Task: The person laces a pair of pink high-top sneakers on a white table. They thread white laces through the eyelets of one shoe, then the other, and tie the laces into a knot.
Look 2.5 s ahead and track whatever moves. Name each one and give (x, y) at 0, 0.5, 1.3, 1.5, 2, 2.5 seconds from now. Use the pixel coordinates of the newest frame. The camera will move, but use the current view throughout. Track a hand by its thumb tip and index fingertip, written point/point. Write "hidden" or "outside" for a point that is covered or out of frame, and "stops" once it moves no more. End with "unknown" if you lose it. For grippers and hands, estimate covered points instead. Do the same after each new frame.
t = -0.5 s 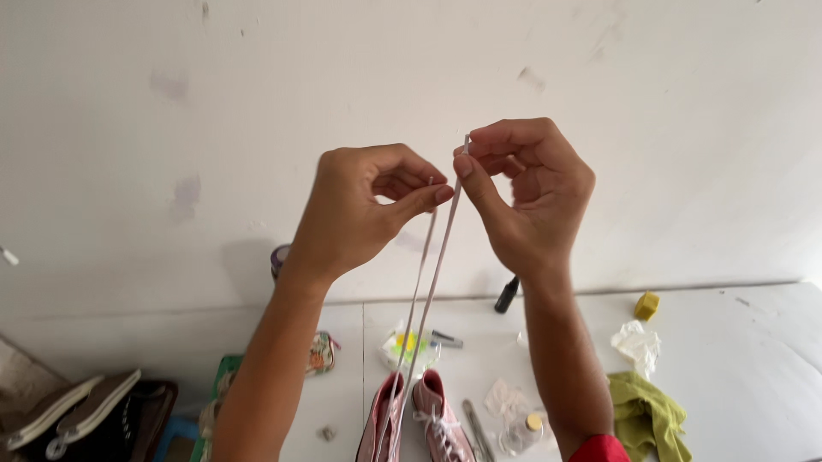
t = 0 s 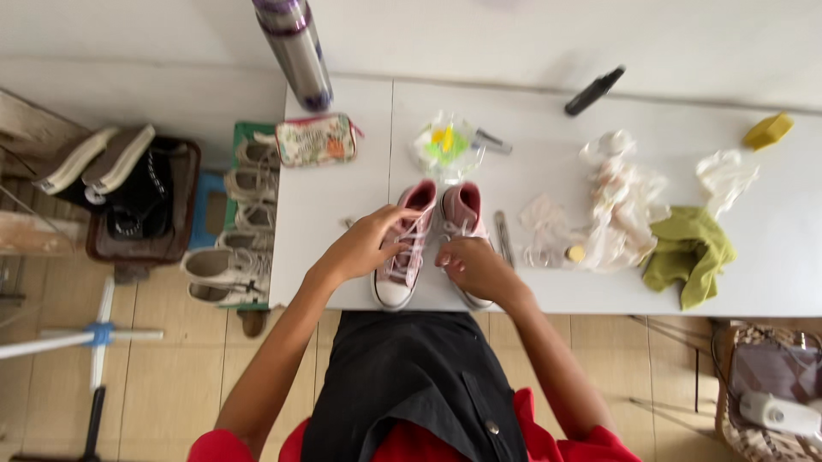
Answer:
white shoelace: (411, 246) (408, 252) (408, 255) (409, 257) (412, 258) (429, 289)
left hand: (407, 250)/(420, 220) (399, 279)/(396, 261) (400, 279)/(398, 266) (399, 281)/(396, 266) (420, 297)/(414, 294) (434, 331)/(430, 336)
right hand: (450, 266)/(441, 265) (411, 273)/(412, 269) (412, 266)/(416, 262) (424, 263)/(427, 257) (427, 247)/(426, 237) (422, 265)/(419, 257)

